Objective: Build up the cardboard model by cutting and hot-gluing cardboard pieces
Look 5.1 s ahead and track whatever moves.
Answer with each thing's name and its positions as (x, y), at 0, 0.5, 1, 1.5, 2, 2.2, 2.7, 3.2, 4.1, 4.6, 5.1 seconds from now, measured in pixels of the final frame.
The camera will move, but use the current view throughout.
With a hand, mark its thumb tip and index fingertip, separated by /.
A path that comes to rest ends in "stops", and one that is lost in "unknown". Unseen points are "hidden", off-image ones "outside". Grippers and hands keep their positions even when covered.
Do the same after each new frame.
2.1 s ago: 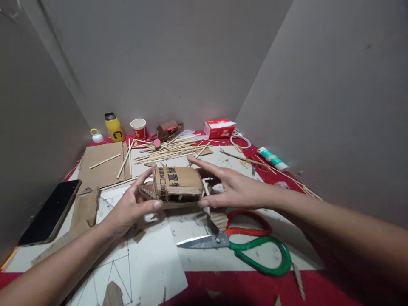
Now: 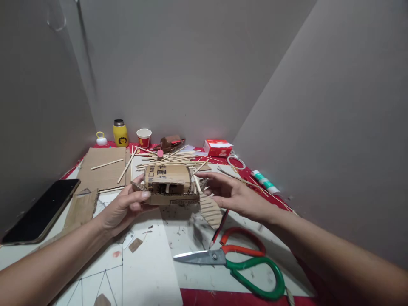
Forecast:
plain cardboard boat with printed roof: (169, 186) (174, 192) (208, 168) (240, 148) (229, 148) (229, 147) (229, 151) (222, 170) (238, 174) hidden hidden
left hand: (152, 192)/(153, 171) (153, 196)/(155, 175) (156, 195)/(158, 177) (159, 199)/(162, 185) (156, 200)/(162, 188) (155, 200)/(161, 188) (155, 200)/(162, 190) (155, 201)/(163, 191) (154, 197)/(161, 188) stops
right hand: (206, 198)/(196, 176) (206, 213)/(204, 210) (232, 188)/(229, 183) (253, 165)/(254, 161) (243, 153)/(239, 152) (241, 153)/(237, 153) (239, 152)/(237, 155) (234, 165)/(231, 166) (241, 162)/(238, 161) unknown

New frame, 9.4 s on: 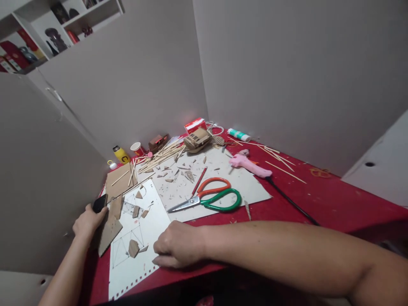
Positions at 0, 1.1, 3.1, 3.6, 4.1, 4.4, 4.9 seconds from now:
pink hot glue gun: (247, 164) (247, 164) (247, 164) (247, 164) (245, 163) (247, 161) (283, 138)
black smartphone: (99, 204) (100, 201) (96, 213) stops
left hand: (108, 205)/(92, 209) (107, 205)/(87, 203) (154, 220)/(161, 208) (185, 208)/(188, 196) (186, 206)/(189, 205) (182, 203)/(185, 203) (184, 203)/(186, 201)
right hand: (157, 264)/(165, 258) (158, 263)/(168, 260) (155, 262)/(160, 256) (162, 270)/(172, 262) (248, 169)/(257, 170) (247, 164)/(255, 169) (275, 148)/(267, 155)

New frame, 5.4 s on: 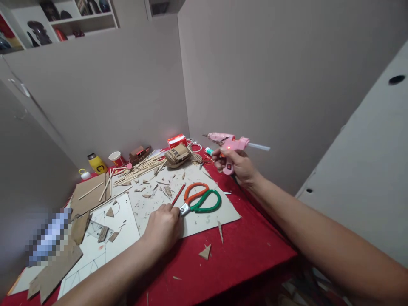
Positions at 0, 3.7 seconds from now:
scissors with orange and green handles: (189, 207) (209, 183)
right hand: (219, 147)/(216, 153) (220, 150)/(218, 163)

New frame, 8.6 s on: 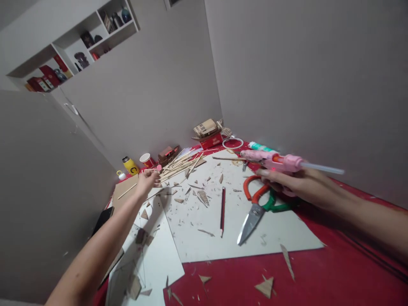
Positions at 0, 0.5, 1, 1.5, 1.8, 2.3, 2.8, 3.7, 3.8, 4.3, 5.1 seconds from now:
brown and red painted boat model: (168, 155) (165, 150) (163, 147) (226, 190) (233, 196) (232, 205) (230, 206) (221, 197) (212, 193) (210, 192) (215, 195)
pink hot glue gun: hidden (273, 165) (281, 160) (290, 153) (285, 157) (282, 165) (277, 167) (273, 165) (276, 162) (284, 161) (276, 165)

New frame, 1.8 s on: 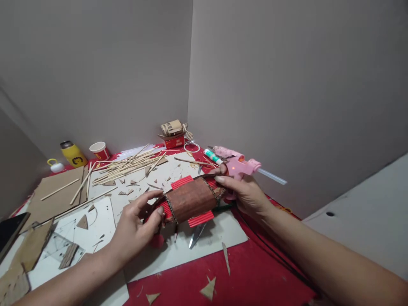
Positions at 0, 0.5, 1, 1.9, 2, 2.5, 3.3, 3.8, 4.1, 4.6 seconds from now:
brown and red painted boat model: (191, 200) (189, 209) (186, 210) (179, 200) (172, 196) (170, 195) (174, 198) (180, 199) (189, 210) (199, 207)
pink hot glue gun: (237, 165) (234, 172) (230, 173) (227, 172) (230, 169) (237, 169) (229, 171) (221, 175) (217, 177) (223, 170)
left hand: (160, 207)/(163, 195) (179, 235)/(168, 200) (173, 231)/(165, 202) (170, 218)/(167, 202) (168, 212)/(165, 199) (167, 208)/(161, 196) (168, 219)/(157, 202) (172, 221)/(160, 201) (178, 236)/(167, 196) (192, 294)/(158, 198)
right hand: (215, 177)/(217, 173) (209, 183)/(216, 178) (207, 184)/(211, 180) (208, 179)/(214, 181) (211, 176)/(214, 180) (214, 173)/(213, 178) (209, 178)/(212, 182) (204, 183)/(205, 183) (199, 188)/(207, 187) (205, 183)/(213, 178)

